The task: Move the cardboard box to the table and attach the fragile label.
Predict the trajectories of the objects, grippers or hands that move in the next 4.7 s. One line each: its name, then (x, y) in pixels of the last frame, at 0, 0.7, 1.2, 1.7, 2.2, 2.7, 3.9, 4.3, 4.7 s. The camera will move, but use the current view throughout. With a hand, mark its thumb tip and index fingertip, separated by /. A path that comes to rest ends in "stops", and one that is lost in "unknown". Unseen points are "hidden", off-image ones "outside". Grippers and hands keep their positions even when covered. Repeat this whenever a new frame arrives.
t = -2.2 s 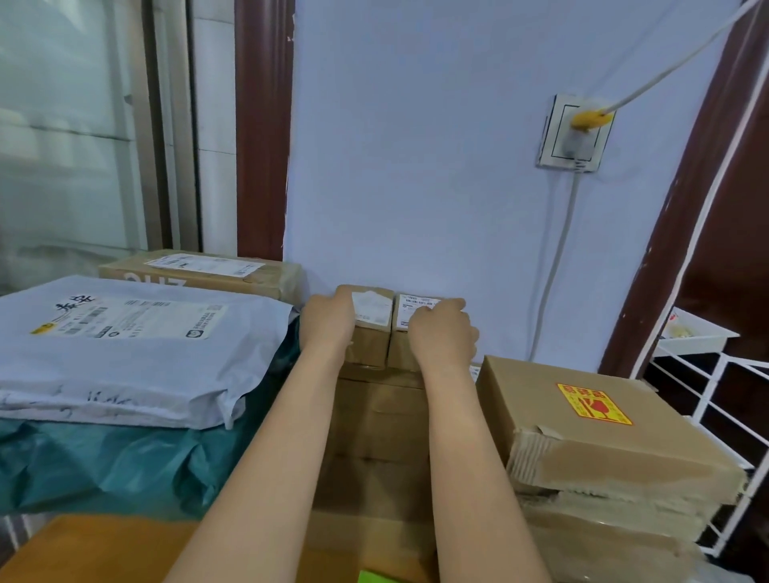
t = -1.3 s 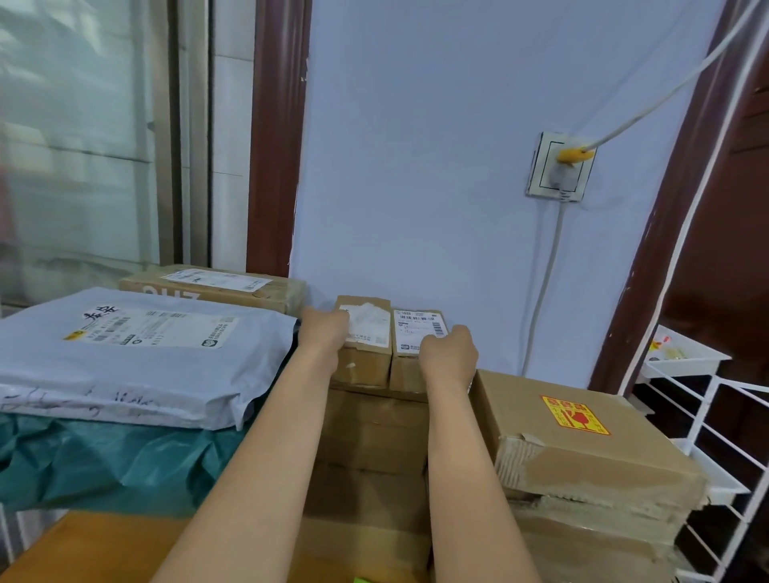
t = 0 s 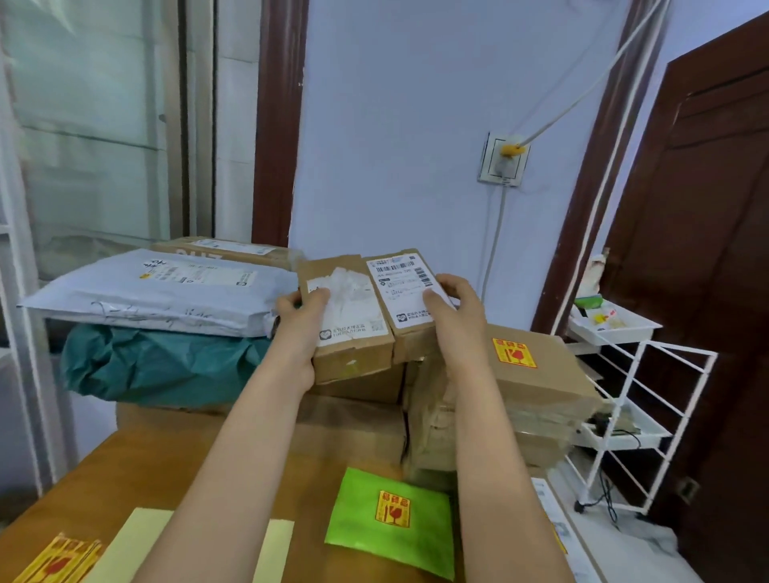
small cardboard box with torn white label: (346, 315) (366, 317) (338, 442) outside outside outside outside stops
small cardboard box with barcode shipping label: (408, 301) (435, 303) (430, 434) outside outside outside outside stops
left hand: (328, 286)/(313, 288) (346, 286)/(334, 288) (324, 391)/(315, 394) (312, 536)/(303, 531) outside outside/(306, 575) outside outside outside
right hand: (428, 293)/(429, 275) (457, 295)/(459, 275) (448, 419)/(465, 378) (443, 577)/(459, 524) outside outside outside outside outside

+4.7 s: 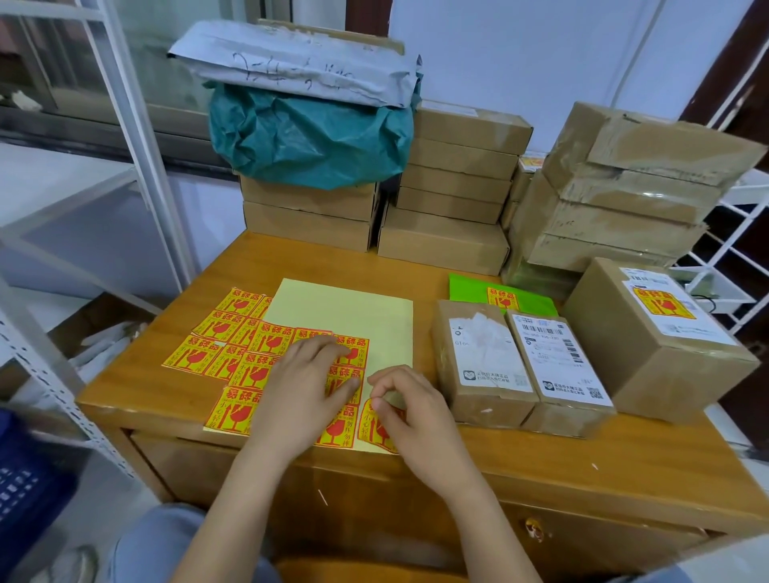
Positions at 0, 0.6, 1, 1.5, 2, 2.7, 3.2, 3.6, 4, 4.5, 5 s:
yellow and red fragile sticker: (376, 427) (383, 393) (418, 396) (485, 352) (496, 335) (481, 348) (479, 348) (481, 347) (478, 348) (484, 349) (484, 349)
left hand: (356, 373)/(351, 342) (366, 364)/(366, 365) (414, 380)/(411, 384) (470, 334)/(479, 341) (480, 317)/(487, 322) (471, 330)/(471, 334) (467, 334)/(466, 338) (456, 323)/(450, 320) (477, 323)/(454, 314) (454, 312)/(449, 318) (479, 340)/(454, 315)
right hand: (372, 397)/(372, 401) (389, 374)/(385, 376) (423, 373)/(417, 371) (515, 350)/(513, 359) (515, 321)/(519, 331) (501, 339)/(504, 351) (497, 341)/(507, 349) (502, 328)/(504, 324) (486, 330)/(496, 321) (502, 323)/(498, 318) (484, 338)/(491, 308)

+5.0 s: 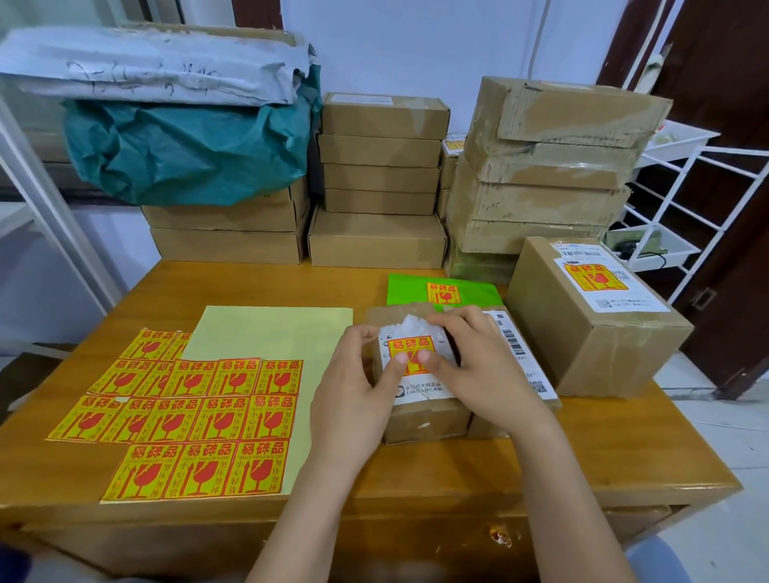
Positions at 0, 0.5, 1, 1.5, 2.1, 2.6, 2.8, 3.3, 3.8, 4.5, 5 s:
yellow and red fragile sticker: (270, 417) (270, 417) (270, 417) (270, 417) (279, 392) (257, 389) (291, 372) (475, 322) (474, 320) (481, 322) (472, 346)
left hand: (407, 349)/(380, 324) (364, 345)/(367, 316) (245, 389)/(256, 375) (271, 437)/(272, 374) (277, 445)/(267, 367) (268, 383)/(266, 362) (281, 354)/(274, 365) (449, 317)/(455, 330) (451, 312)/(459, 328) (459, 310)/(463, 327) (453, 332)/(446, 352)
right hand: (415, 345)/(422, 309) (454, 328)/(433, 313) (271, 391)/(253, 382) (290, 394)/(282, 387) (307, 375)/(297, 380) (283, 368)/(281, 370) (316, 350)/(312, 353) (499, 322)/(498, 320) (528, 346)/(517, 338) (502, 322)/(505, 338) (489, 340)/(500, 358)

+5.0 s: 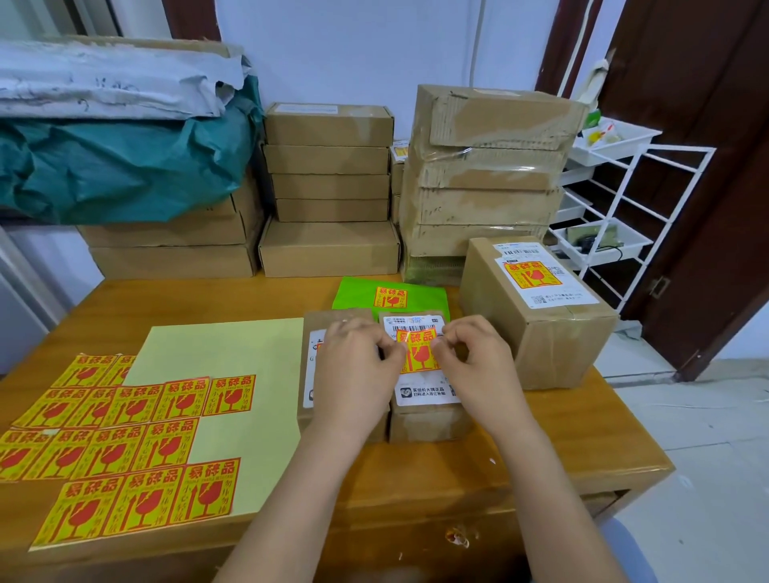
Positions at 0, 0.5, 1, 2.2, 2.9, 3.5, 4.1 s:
left hand: (398, 338)/(392, 358) (403, 343)/(393, 356) (403, 344)/(391, 354) (411, 332)/(378, 312) (404, 322)/(365, 312) (386, 320)/(362, 309) (347, 309)/(352, 305)
right hand: (434, 343)/(445, 360) (431, 346)/(442, 361) (430, 348)/(443, 362) (426, 333)/(436, 324) (419, 327)/(435, 321) (422, 324)/(435, 318) (444, 325)/(438, 315)

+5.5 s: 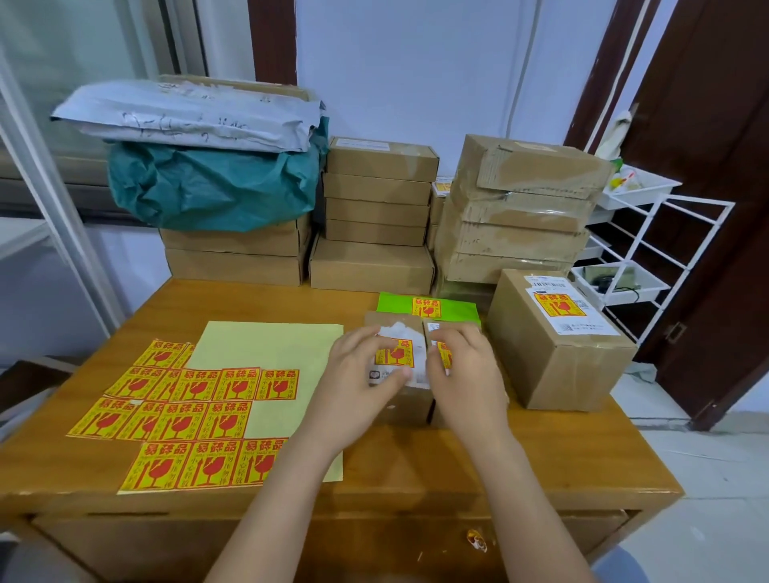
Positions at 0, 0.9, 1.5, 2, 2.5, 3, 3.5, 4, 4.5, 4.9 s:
left hand: (407, 362)/(402, 337) (288, 422)/(278, 393) (381, 357)/(363, 322) (403, 364)/(378, 341) (416, 363)/(382, 342) (391, 298)/(358, 292) (398, 202)/(380, 193) (370, 153)/(341, 146) (362, 152)/(333, 131) (354, 143)/(333, 135)
right hand: (434, 346)/(432, 336) (308, 407)/(298, 386) (459, 347)/(446, 341) (474, 360)/(483, 338) (485, 360)/(481, 336) (448, 278)/(441, 272) (426, 196)/(417, 203) (405, 165)/(409, 165) (403, 156)/(424, 142) (414, 151)/(441, 145)

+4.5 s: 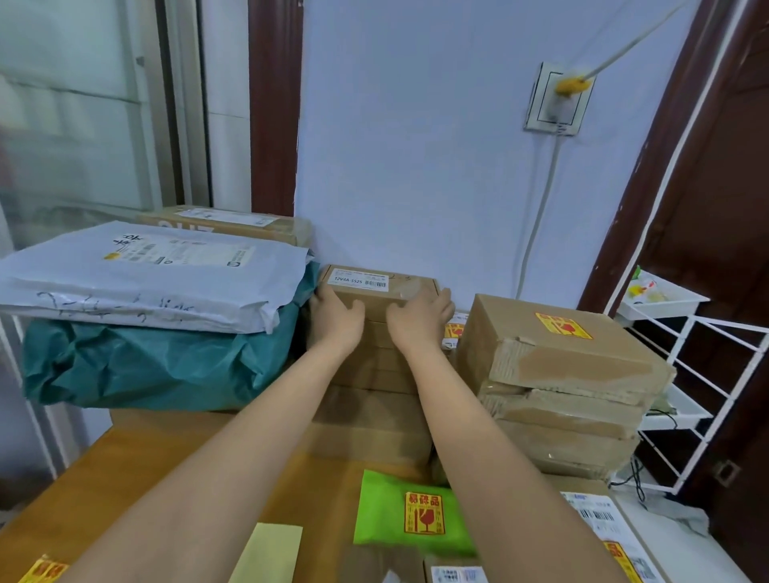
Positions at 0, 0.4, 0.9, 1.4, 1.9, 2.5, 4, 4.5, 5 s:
flat cardboard box marked 12V4A-5525: (380, 295) (380, 293) (401, 242) (434, 223) (462, 287) (444, 486) outside stops
left hand: (353, 301)/(323, 274) (345, 289)/(323, 276) (354, 261)/(328, 260) (358, 207)/(336, 225) (366, 272)/(383, 256) (328, 437)/(319, 426) outside outside outside
right hand: (401, 307)/(427, 287) (415, 297)/(447, 288) (441, 250)/(479, 234) (526, 219)/(557, 205) (596, 282)/(607, 260) (617, 497)/(651, 488) outside outside outside

